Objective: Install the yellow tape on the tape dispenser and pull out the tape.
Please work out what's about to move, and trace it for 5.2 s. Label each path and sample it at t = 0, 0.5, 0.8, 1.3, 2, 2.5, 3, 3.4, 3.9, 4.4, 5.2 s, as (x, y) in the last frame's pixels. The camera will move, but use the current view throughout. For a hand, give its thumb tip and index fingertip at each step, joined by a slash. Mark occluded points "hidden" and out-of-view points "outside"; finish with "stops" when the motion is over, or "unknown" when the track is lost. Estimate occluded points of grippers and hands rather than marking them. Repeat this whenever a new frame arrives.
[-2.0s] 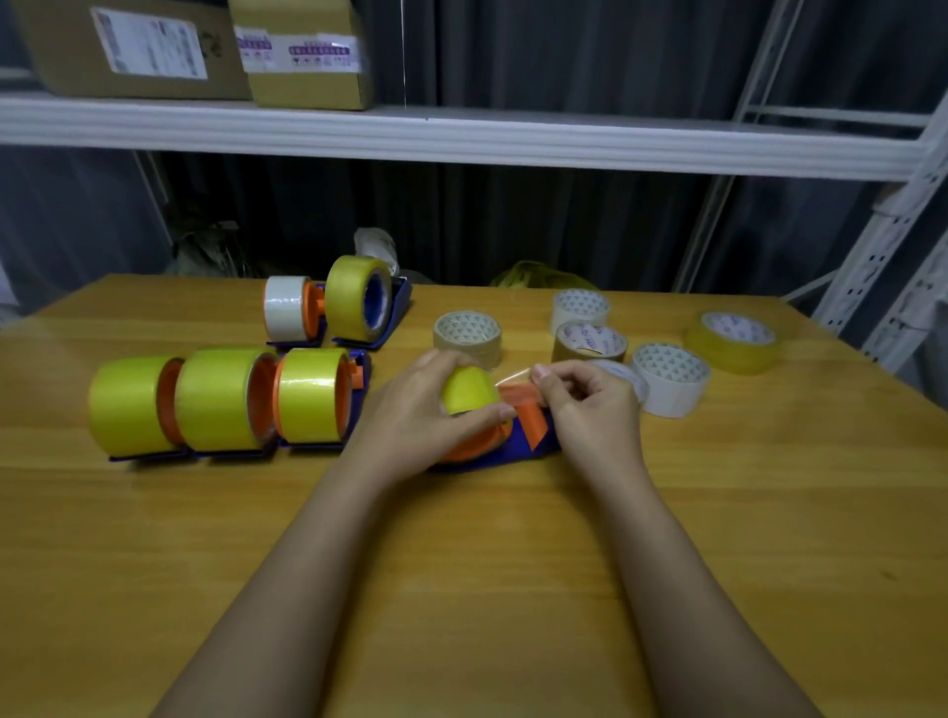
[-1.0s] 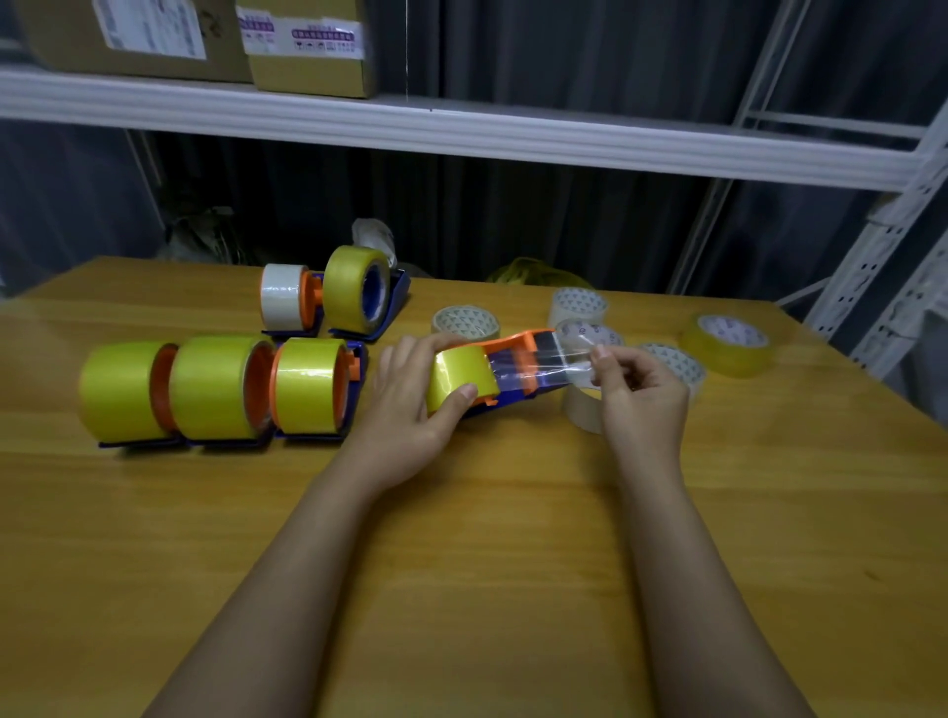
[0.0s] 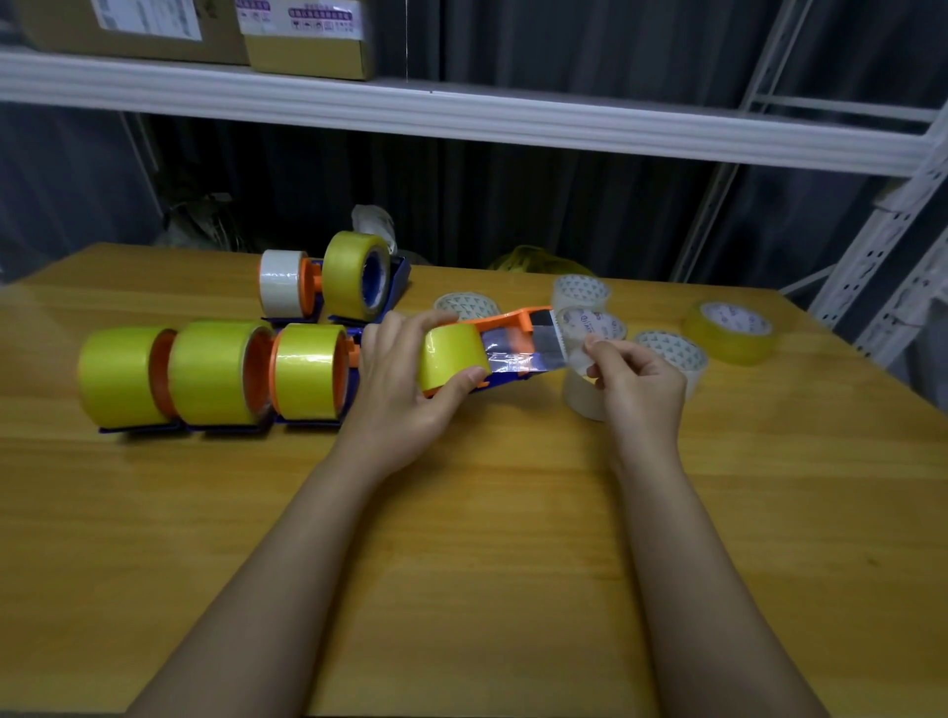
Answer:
blue and orange dispenser with yellow tape: (477, 354) (480, 358) (481, 363) (482, 372) (480, 379) (476, 371) (473, 368) (473, 367) (476, 371) (471, 373) (468, 368)
left hand: (480, 366)/(455, 311) (482, 371)/(458, 317) (481, 374)/(463, 322) (481, 373)/(465, 329) (479, 364)/(463, 326) (468, 353)/(449, 314) (466, 358)/(448, 320) (458, 363)/(452, 322) (442, 370)/(461, 326) (468, 371)/(460, 327) (469, 357)/(454, 324)
right hand: (592, 335)/(588, 344) (592, 334)/(588, 345) (591, 333)/(587, 344) (589, 329)/(583, 336) (591, 328)/(588, 328) (590, 327)/(585, 331) (585, 336)/(566, 349) (595, 337)/(578, 349) (596, 330)/(581, 337) stops

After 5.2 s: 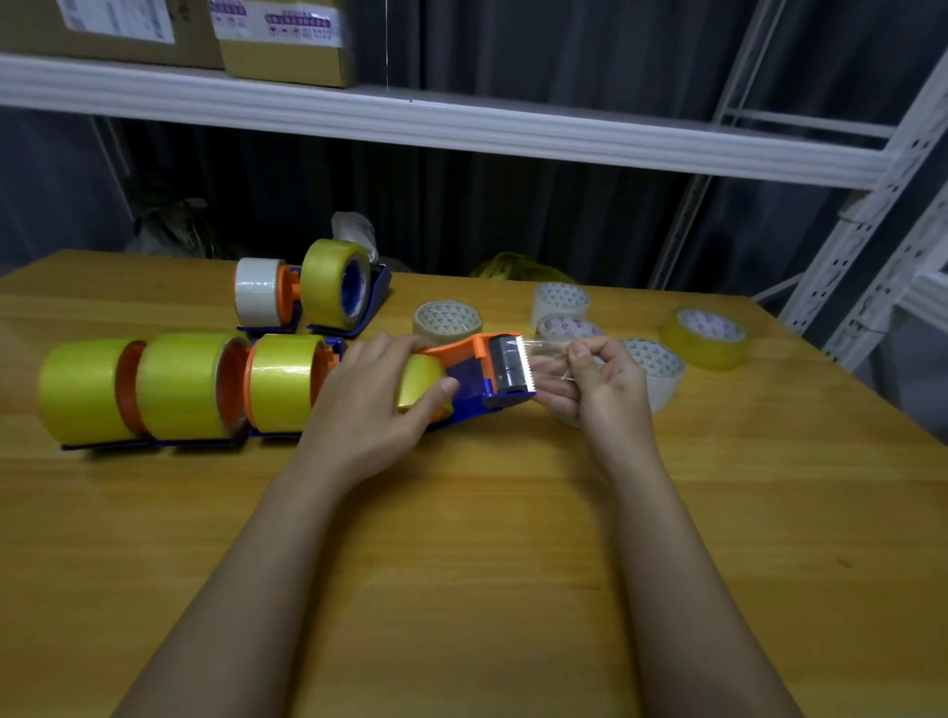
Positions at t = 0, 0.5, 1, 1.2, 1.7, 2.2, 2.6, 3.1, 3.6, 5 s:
blue and orange dispenser with yellow tape: (449, 379) (460, 382) (450, 376) (448, 377) (448, 372) (433, 352) (449, 357) (449, 363) (449, 361) (460, 366)
left hand: (450, 368)/(434, 335) (444, 377)/(450, 331) (473, 395)/(437, 338) (464, 387)/(438, 340) (473, 406)/(433, 333) (453, 376)/(415, 315) (467, 381)/(428, 318) (465, 386)/(428, 320) (466, 384)/(430, 322) (475, 388)/(445, 326)
right hand: (572, 341)/(560, 351) (584, 348)/(571, 354) (580, 342)/(568, 345) (579, 343)/(566, 347) (583, 336)/(599, 322) (667, 324)/(667, 318) (568, 334)/(553, 334) (548, 341)/(535, 342) (562, 328)/(561, 320) (550, 336)/(528, 333)

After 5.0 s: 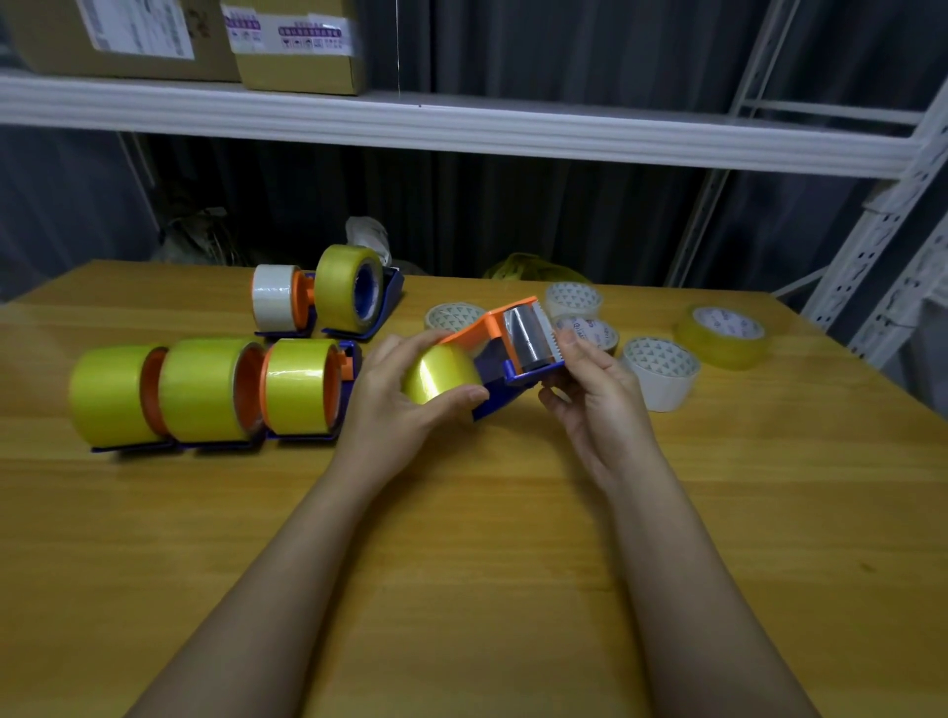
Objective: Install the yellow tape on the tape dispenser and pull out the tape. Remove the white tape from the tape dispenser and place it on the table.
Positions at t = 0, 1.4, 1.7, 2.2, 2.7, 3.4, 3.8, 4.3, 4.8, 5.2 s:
blue and orange dispenser with yellow tape: (468, 366) (469, 382) (473, 383) (446, 352) (489, 352) (384, 243) (172, 192) (157, 276) (182, 293) (183, 293)
blue and orange tape dispenser: (298, 302) (298, 302) (298, 302) (298, 302) (298, 302) (298, 302) (298, 302) (260, 305) (242, 280) (210, 117)
white tape roll: (273, 298) (273, 298) (273, 298) (273, 298) (273, 298) (273, 298) (273, 298) (256, 286) (242, 262) (216, 89)
left hand: (482, 387)/(453, 327) (470, 349)/(451, 332) (480, 370)/(462, 336) (430, 331)/(417, 312) (480, 369)/(464, 319) (347, 220)/(381, 232) (124, 132)/(171, 175) (130, 224)/(149, 258) (164, 231)/(138, 250) (182, 26)/(239, 88)
right hand: (558, 335)/(536, 332) (547, 334)/(525, 326) (529, 352)/(547, 294) (471, 388)/(491, 321) (474, 375)/(509, 318) (373, 217)/(389, 243) (246, 171)/(262, 209) (240, 301)/(256, 239) (237, 296)/(240, 230) (218, 170)/(269, 49)

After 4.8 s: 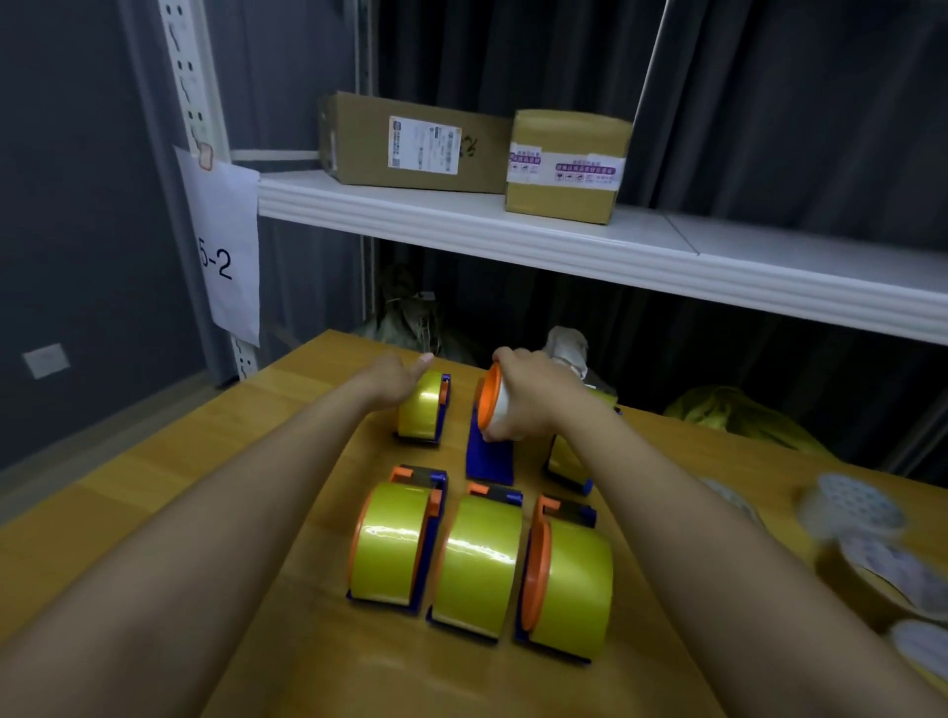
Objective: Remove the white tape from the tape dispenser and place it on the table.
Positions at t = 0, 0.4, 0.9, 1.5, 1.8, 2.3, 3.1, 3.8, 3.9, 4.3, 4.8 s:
blue and orange tape dispenser: (490, 415) (599, 323) outside outside outside outside outside outside (773, 693) (799, 673) (827, 676)
white tape roll: (501, 401) (637, 312) outside (812, 704) (795, 717) outside outside outside outside outside outside
left hand: (431, 351)/(395, 355) (615, 242)/(633, 294) (817, 437)/(863, 498) (756, 578)/(764, 567) (801, 674)/(758, 568) (781, 679)/(758, 591) (770, 682)/(754, 587) (866, 711)/(765, 599) (796, 646)/(775, 622) (855, 704)/(856, 694) (857, 706)/(841, 702)
right hand: (483, 431)/(494, 358) (570, 361)/(664, 249) outside (827, 696)/(857, 635) outside/(810, 616) outside/(799, 637) outside/(811, 624) (851, 699)/(828, 618) (874, 704)/(847, 631) outside/(806, 610) (922, 698)/(849, 624)

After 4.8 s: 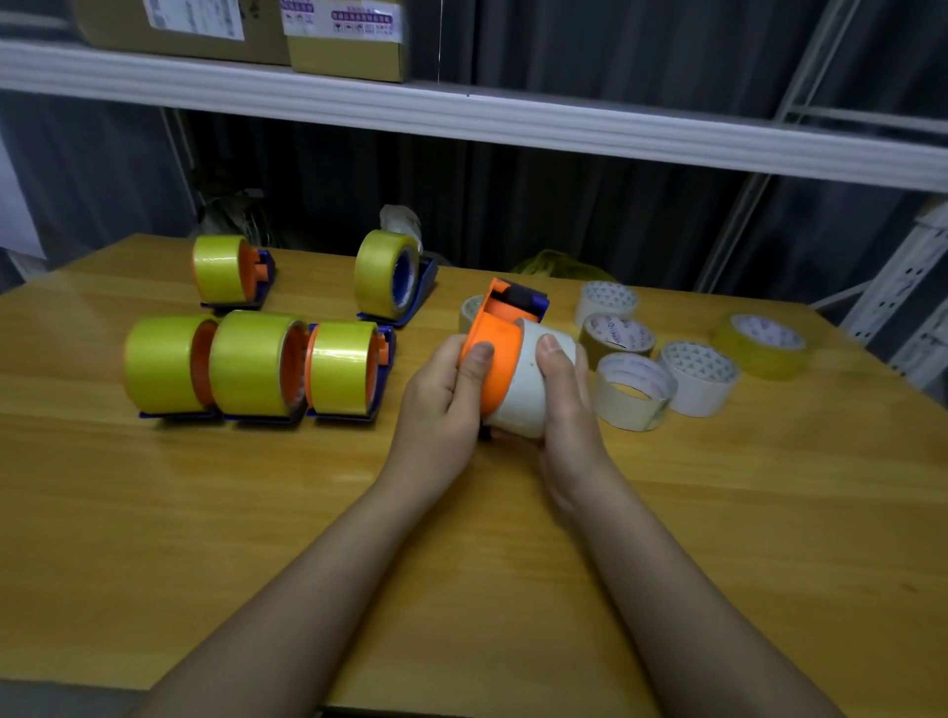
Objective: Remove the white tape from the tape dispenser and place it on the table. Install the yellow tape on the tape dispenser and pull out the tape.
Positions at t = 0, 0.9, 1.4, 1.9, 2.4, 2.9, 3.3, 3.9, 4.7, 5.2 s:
blue and orange tape dispenser: (496, 352) (463, 326) (471, 344) (460, 339) (471, 288) (484, 239) (480, 265) (508, 285) (586, 253) (594, 232)
white tape roll: (533, 380) (575, 355) (536, 355) (537, 372) (552, 332) stops
yellow tape roll: (760, 345) (760, 345) (760, 345) (760, 345) (760, 345) (760, 345) (760, 345) (760, 345) (765, 341) (744, 292)
beige tape roll with dotted core: (470, 314) (470, 314) (470, 314) (470, 314) (523, 290) (541, 284) stops
clear thin tape roll: (634, 391) (634, 391) (634, 391) (634, 391) (634, 391) (634, 391) (634, 374) (572, 379) stops
white tape roll with dotted core: (696, 378) (696, 378) (696, 378) (696, 378) (696, 378) (696, 378) (696, 378) (681, 372) (646, 386) (646, 386)
left hand: (487, 344)/(499, 361) (439, 307)/(456, 338) (454, 330)/(465, 358) (445, 330)/(461, 354) (458, 273)/(467, 309) (472, 222)/(481, 258) (481, 257)/(485, 292) (507, 275)/(514, 308) (600, 243)/(590, 284) (598, 222)/(593, 263)
right hand: (539, 340)/(527, 328) (570, 322)/(598, 300) (501, 369)/(550, 317) (501, 343)/(533, 292) (522, 326)/(529, 315) (550, 281)/(548, 251) (599, 373)/(600, 359) (672, 374)/(687, 352) (738, 357)/(758, 322) (722, 300)/(750, 279)

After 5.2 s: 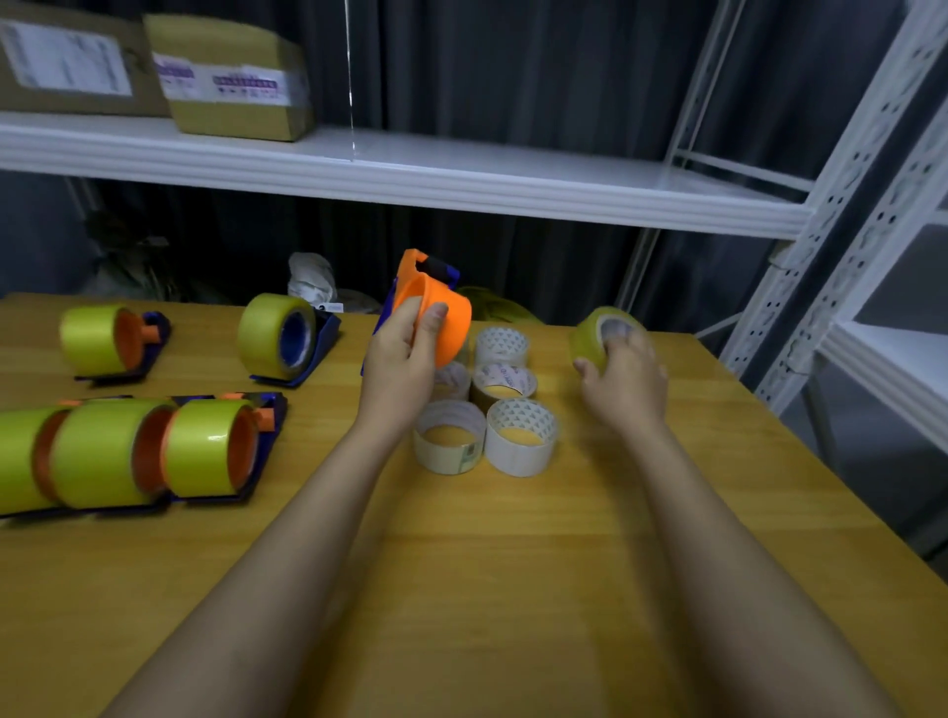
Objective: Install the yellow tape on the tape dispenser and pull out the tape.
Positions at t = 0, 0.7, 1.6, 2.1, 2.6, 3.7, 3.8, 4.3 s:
blue and orange tape dispenser: (432, 314) (315, 397) (315, 442) (317, 461) (322, 508) (325, 484) stops
yellow tape roll: (607, 340) (395, 378) (359, 438) (348, 445) (344, 445) (322, 444) stops
left hand: (436, 303)/(433, 342) (291, 353)/(317, 388) (311, 399)/(329, 398) (301, 389)/(337, 389) (309, 401)/(328, 378) (305, 419)/(322, 431) (303, 413)/(322, 430) (300, 440)/(327, 428)
right hand: (582, 353)/(607, 331) (392, 367)/(394, 350) (336, 417)/(377, 373) (310, 434)/(365, 374) (310, 430)/(361, 369) (307, 492)/(348, 384) (297, 504)/(341, 383) (299, 490)/(347, 380)

